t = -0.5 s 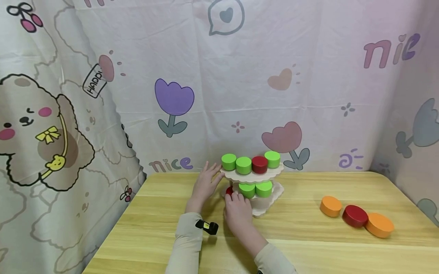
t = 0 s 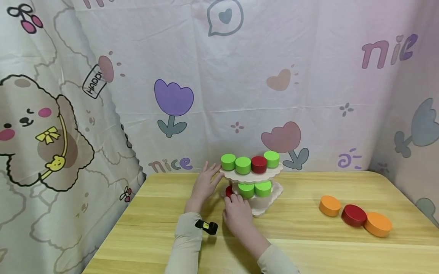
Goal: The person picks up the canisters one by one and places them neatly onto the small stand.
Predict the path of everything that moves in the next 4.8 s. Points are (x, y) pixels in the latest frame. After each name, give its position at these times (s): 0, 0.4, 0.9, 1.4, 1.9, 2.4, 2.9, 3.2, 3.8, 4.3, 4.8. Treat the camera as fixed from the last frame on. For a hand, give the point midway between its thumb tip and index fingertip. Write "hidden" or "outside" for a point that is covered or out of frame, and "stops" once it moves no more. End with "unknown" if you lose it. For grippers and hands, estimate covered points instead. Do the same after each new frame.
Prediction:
orange round canister: (329, 205) (329, 205) (329, 205) (329, 205) (329, 205) (329, 205) (329, 205) (329, 205) (329, 204) (324, 202) (308, 204)
right hand: (222, 208) (223, 209) (234, 212) (259, 207) (286, 201) (309, 199) (319, 197) (322, 201) (324, 205) (318, 203) (302, 207)

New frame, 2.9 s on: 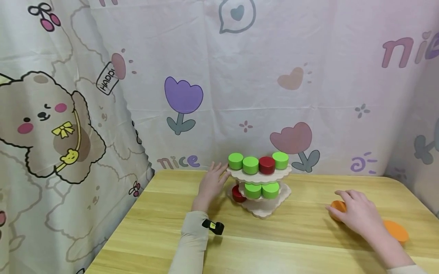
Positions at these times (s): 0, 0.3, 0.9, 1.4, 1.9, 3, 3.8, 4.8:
orange round canister: (338, 210) (338, 210) (339, 209) (334, 207) (317, 208) (270, 218) (260, 214) (258, 210)
right hand: (329, 202) (333, 205) (334, 209) (328, 208) (310, 211) (262, 219) (252, 215) (255, 214)

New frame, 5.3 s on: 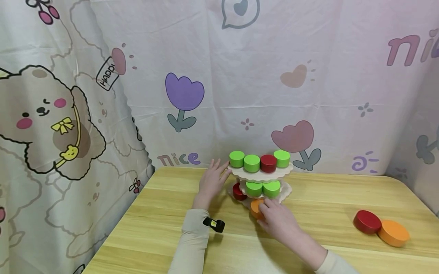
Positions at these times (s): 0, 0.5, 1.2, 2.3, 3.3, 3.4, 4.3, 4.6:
red round canister: (367, 221) (367, 221) (367, 221) hidden (367, 221) (367, 222) (347, 219) (335, 219)
right hand: (257, 221) (254, 220) (262, 218) (336, 213) (364, 223) (364, 222) (343, 221) (329, 222)

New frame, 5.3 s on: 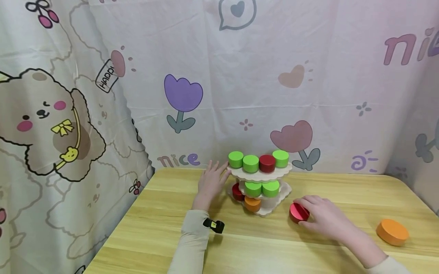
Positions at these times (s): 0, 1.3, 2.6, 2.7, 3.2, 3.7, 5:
red round canister: (299, 212) (278, 207) (272, 204) stops
right hand: (295, 215) (275, 212) (278, 213) (277, 214) (274, 213) (289, 210) (369, 223)

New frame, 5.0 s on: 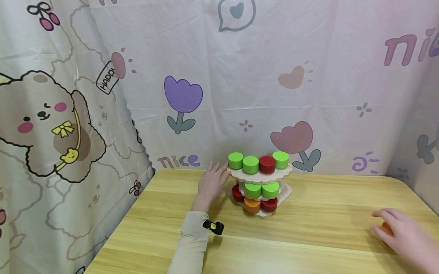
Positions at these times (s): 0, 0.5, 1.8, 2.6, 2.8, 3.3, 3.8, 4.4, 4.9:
orange round canister: (388, 230) (394, 234) (368, 222) (328, 208) (319, 206) (302, 201) (290, 198) (286, 196) (284, 195)
right hand: (370, 225) (385, 228) (364, 223) (323, 211) (315, 209) (298, 204) (285, 200) (281, 198) (281, 196)

